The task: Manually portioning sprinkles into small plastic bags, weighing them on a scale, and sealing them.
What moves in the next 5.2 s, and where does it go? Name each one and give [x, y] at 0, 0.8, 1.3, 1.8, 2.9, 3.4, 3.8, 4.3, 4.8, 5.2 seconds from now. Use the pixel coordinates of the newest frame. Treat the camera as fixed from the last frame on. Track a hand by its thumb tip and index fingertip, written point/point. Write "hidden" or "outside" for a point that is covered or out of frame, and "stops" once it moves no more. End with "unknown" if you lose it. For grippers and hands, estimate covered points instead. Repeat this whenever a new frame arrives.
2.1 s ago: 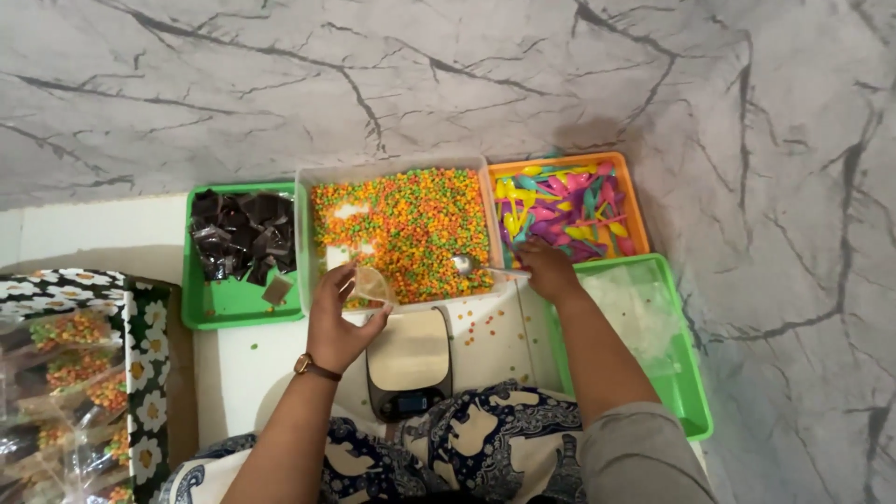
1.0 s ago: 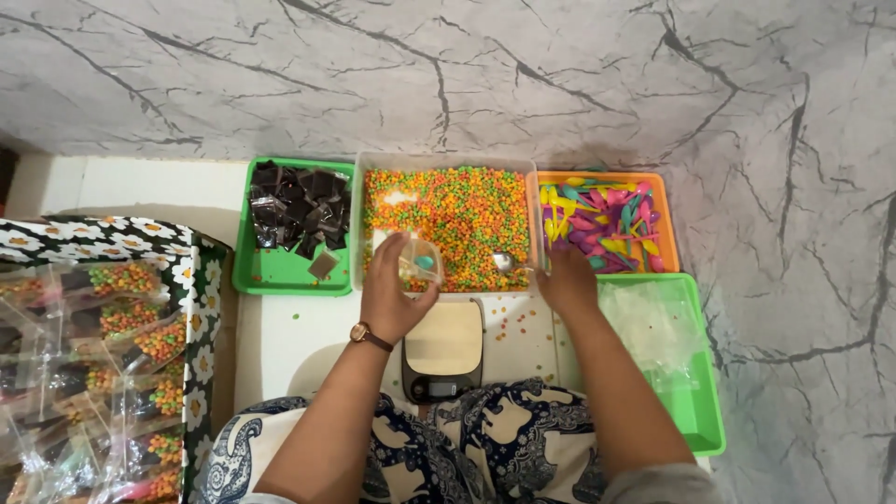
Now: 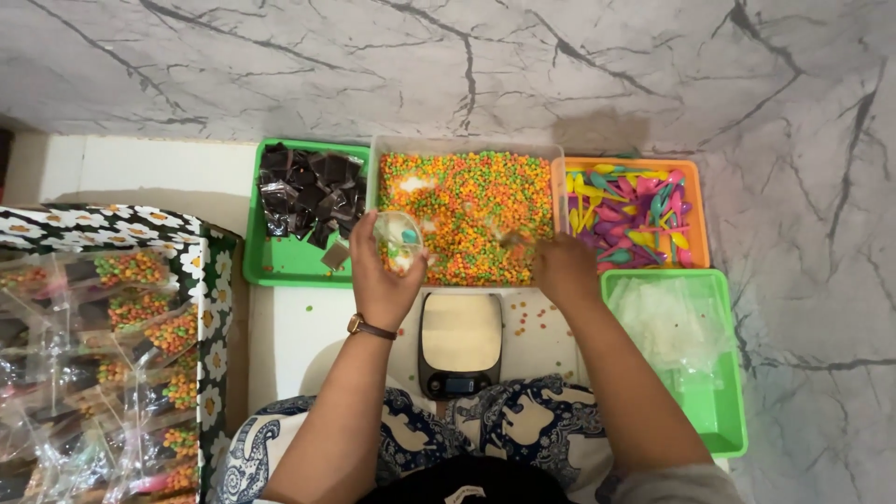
small clear plastic bag: [399, 239] [393, 243] [397, 248] [413, 250] [476, 265] [498, 254] [505, 239] [479, 253] [487, 259] [505, 253]
teal plastic spoon: [407, 237] [402, 237] [407, 241] [423, 247] [475, 258] [489, 256] [485, 253] [480, 249] [485, 254] [496, 255]
metal spoon: [521, 241] [488, 217] [458, 187] [540, 236] [531, 279] [554, 252] [562, 237] [540, 270] [547, 260] [554, 255]
left hand: [424, 254]/[374, 209] [422, 254]/[368, 214] [425, 258]/[374, 216] [437, 268]/[391, 222] [493, 282]/[464, 243] [512, 276]/[490, 230] [514, 257]/[491, 219] [496, 267]/[468, 233] [508, 276]/[475, 236] [517, 270]/[490, 224]
right hand: [539, 258]/[534, 249] [494, 248]/[494, 224] [466, 222]/[466, 195] [550, 267]/[551, 253] [560, 279]/[557, 276] [595, 266]/[593, 261] [598, 262]/[600, 251] [578, 267]/[568, 270] [595, 264]/[584, 264] [592, 265]/[581, 258]

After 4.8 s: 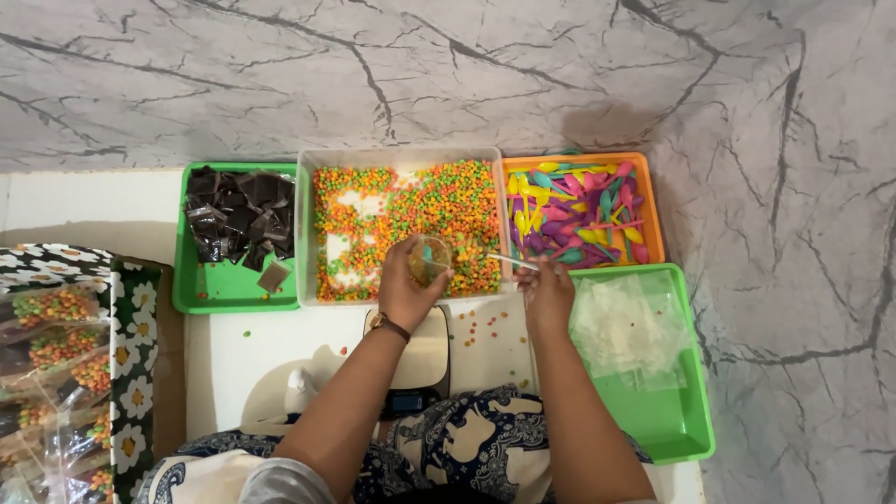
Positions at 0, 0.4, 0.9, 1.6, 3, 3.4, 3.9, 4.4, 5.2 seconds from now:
small clear plastic bag: [430, 260] [448, 253] [418, 253] [436, 251] [428, 257] [431, 246] [422, 258] [431, 252] [424, 248]
metal spoon: [501, 258] [496, 253] [481, 265] [490, 251] [494, 252] [492, 236] [489, 279] [498, 245] [488, 253]
left hand: [451, 276]/[416, 237] [461, 270]/[431, 224] [436, 263]/[405, 233] [455, 269]/[422, 228] [449, 272]/[415, 233] [447, 257]/[417, 224] [440, 266]/[408, 238] [451, 263]/[417, 231] [438, 255]/[410, 232]
right hand: [544, 259]/[534, 260] [526, 262]/[517, 255] [507, 266]/[501, 262] [521, 260]/[513, 254] [531, 262]/[522, 257] [521, 264]/[516, 250] [516, 274]/[507, 275] [539, 252]/[528, 253] [514, 261]/[510, 255]

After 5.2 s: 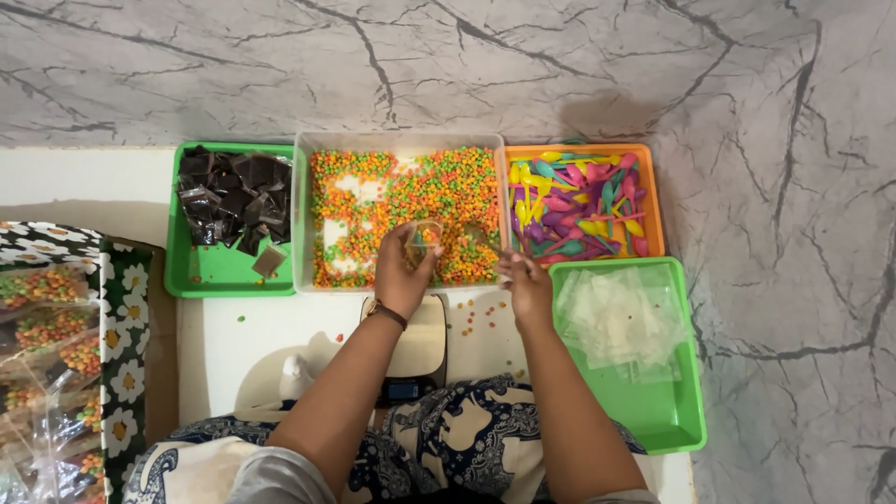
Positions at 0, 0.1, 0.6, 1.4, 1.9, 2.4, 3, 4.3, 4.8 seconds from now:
small clear plastic bag: [424, 242] [425, 242] [423, 244] [427, 245] [452, 341] [412, 352] [412, 326] [428, 287] [432, 249]
teal plastic spoon: [419, 238] [419, 238] hidden hidden hidden [395, 380] [372, 374] hidden hidden
left hand: [439, 250]/[410, 226] [440, 251]/[410, 227] [443, 256]/[406, 228] [444, 261]/[411, 222] [469, 375]/[448, 310] [367, 419]/[316, 333] [296, 359]/[307, 330] [441, 326]/[424, 262] [446, 284]/[421, 236]
right hand: [517, 257]/[512, 250] [507, 261]/[500, 257] [527, 253]/[514, 246] [513, 274]/[520, 264] [456, 361]/[465, 347] [455, 358]/[457, 345] [451, 324]/[459, 311] [500, 317]/[497, 301] [524, 297]/[517, 289]

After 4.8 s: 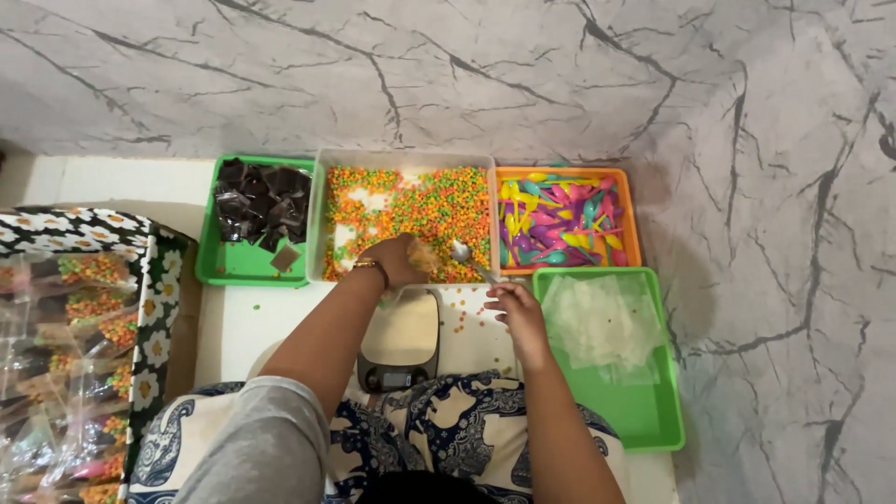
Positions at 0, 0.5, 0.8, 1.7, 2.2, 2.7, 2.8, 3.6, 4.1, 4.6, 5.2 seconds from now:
small clear plastic bag: [423, 258] [407, 259] [403, 263] [308, 290] [265, 284] [266, 280] [265, 281] [283, 270] [311, 280] [348, 358] [353, 388]
dark chocolate sachet: hidden hidden hidden hidden hidden hidden hidden [285, 190] [271, 290] [311, 420] [300, 490]
left hand: [432, 283]/[411, 242] [418, 279]/[391, 250] [417, 285]/[391, 249] [312, 318]/[238, 258] [230, 264]/[184, 244] [221, 265]/[183, 241] [219, 264]/[183, 240] [260, 261]/[207, 235] [302, 314]/[231, 253] [343, 432]/[260, 362] [363, 489]/[292, 433]
right hand: [501, 294]/[496, 288] [497, 295]/[491, 290] [486, 302]/[483, 292] [414, 275]/[414, 245] [318, 239]/[322, 236] [318, 222]/[319, 214] [324, 223]/[326, 215] [297, 197]/[294, 182] [273, 278]/[276, 259] [314, 411]/[318, 389] [310, 493]/[305, 477]

